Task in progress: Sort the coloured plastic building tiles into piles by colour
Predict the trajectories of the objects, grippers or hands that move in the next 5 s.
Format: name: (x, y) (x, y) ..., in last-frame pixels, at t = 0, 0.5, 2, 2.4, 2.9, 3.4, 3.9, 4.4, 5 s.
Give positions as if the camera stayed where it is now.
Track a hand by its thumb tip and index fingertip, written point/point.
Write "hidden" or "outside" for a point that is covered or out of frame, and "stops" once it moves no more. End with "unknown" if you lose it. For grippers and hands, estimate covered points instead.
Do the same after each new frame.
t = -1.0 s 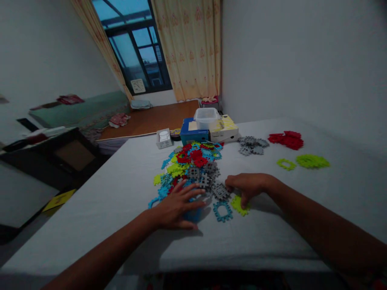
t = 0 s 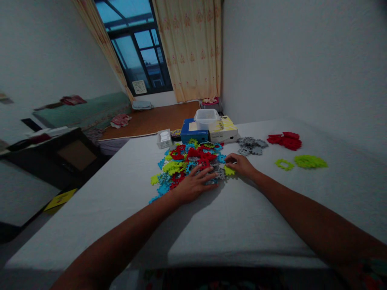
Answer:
solid lime green tile: (229, 171) (226, 171) (226, 159) (293, 155) hidden hidden hidden hidden hidden
grey square tile: hidden hidden hidden hidden hidden (222, 175) (223, 172) (257, 146) hidden
left hand: (208, 191)/(220, 188) (177, 204)/(181, 184) (156, 156)/(162, 159) (158, 156)/(162, 158) (158, 158)/(162, 159) (160, 159)/(164, 160) (161, 160)/(165, 161) stops
right hand: (226, 166)/(225, 163) (224, 167)/(223, 165) (230, 163)/(229, 166) (293, 147)/(288, 148) (273, 164)/(272, 158) (263, 153)/(262, 150) (222, 179)/(221, 171) (255, 144)/(258, 146) (227, 168)/(224, 162)

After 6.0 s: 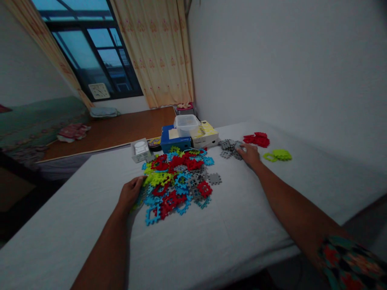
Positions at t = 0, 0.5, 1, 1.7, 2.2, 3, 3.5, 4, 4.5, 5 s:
grey square tile: (214, 179) (214, 178) (242, 148) (243, 148) (242, 150) (243, 152) hidden hidden hidden hidden
grey lattice tile: hidden hidden hidden hidden hidden hidden hidden (201, 173) (204, 169) (244, 149)
right hand: (237, 149)/(239, 147) (219, 184)/(211, 176) (240, 148)/(240, 145) (238, 152)/(240, 145) (241, 158)/(242, 148) (222, 161)/(221, 159) (233, 155)/(235, 151) (224, 157)/(222, 153) (209, 168)/(206, 167) (249, 144)/(248, 144)

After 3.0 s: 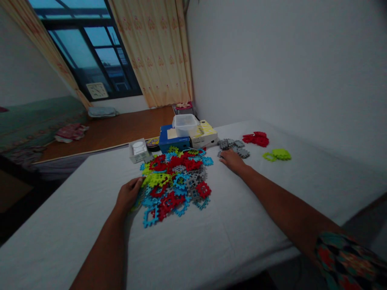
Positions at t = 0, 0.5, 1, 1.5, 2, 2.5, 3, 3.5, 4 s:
grey lattice tile: hidden hidden (200, 173) (204, 169) (244, 149) (240, 148) hidden hidden hidden
grey frame tile: hidden hidden hidden hidden (208, 171) (208, 171) (208, 170) (223, 158) (225, 158)
right hand: (221, 161)/(220, 159) (233, 155)/(234, 151) (223, 157)/(221, 153) (208, 169)/(205, 167) (248, 144)/(247, 144) (239, 157)/(243, 145) (215, 167)/(213, 163) (225, 155)/(223, 154) (235, 145)/(235, 142)

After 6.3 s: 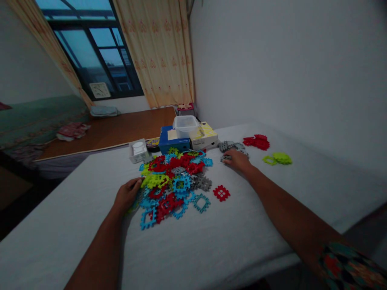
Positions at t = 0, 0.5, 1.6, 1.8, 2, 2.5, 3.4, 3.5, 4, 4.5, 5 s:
grey square tile: (204, 184) (204, 181) (200, 180) (200, 181) (201, 181) (227, 155) hidden hidden hidden hidden hidden
red square tile: hidden hidden hidden hidden hidden (198, 168) (198, 168) (198, 168) (201, 167) (228, 145) (257, 142)
left hand: (142, 181)/(144, 179) (142, 181)/(144, 179) (142, 181)/(144, 180) (143, 181)/(145, 180) (142, 180)/(143, 178) (126, 178)/(128, 174) (144, 181)/(144, 177) stops
right hand: (226, 160)/(226, 156) (206, 190)/(203, 176) (201, 184)/(197, 177) (200, 190)/(197, 182) (203, 191)/(204, 184) (225, 160)/(227, 155) (216, 167)/(213, 166) (215, 166)/(213, 165) (205, 171)/(205, 165) (231, 144)/(230, 141) (258, 145)/(257, 143)

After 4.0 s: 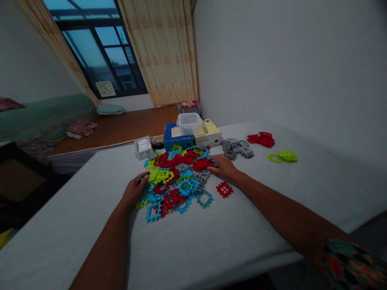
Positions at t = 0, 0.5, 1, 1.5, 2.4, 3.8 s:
red frame tile: (220, 170) (220, 170) (220, 170) (220, 170) (256, 138) hidden
red square tile: (204, 164) (232, 143) (261, 140) hidden hidden hidden
right hand: (209, 168)/(208, 162) (235, 141)/(234, 139) (263, 143)/(261, 140) (237, 151)/(234, 150) (253, 143)/(255, 138) (252, 140)/(251, 132)

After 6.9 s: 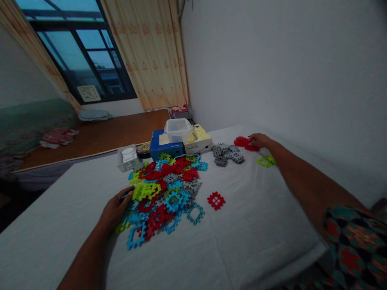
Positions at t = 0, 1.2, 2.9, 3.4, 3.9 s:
red lattice tile: (216, 201) (216, 201) (240, 143) hidden hidden
red square tile: hidden (191, 175) (191, 175) (190, 175) (242, 142)
right hand: (248, 146)/(249, 143) (231, 168)/(228, 162) (232, 147)/(233, 147) (194, 179)/(192, 176) (243, 146)/(242, 142)

